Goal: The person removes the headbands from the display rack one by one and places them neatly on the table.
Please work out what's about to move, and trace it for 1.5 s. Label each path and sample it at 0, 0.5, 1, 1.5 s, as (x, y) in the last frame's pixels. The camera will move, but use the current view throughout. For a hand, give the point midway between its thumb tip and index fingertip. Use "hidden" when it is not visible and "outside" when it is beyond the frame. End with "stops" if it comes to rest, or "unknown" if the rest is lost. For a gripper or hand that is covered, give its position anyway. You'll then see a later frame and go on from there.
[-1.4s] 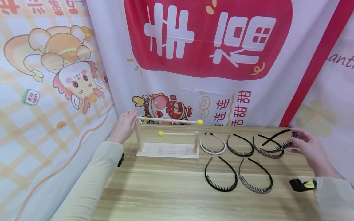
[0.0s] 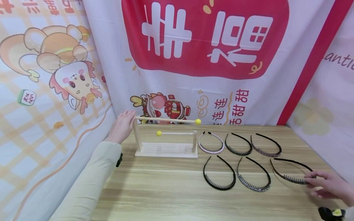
dark toothed headband: (290, 168) (291, 175) stops

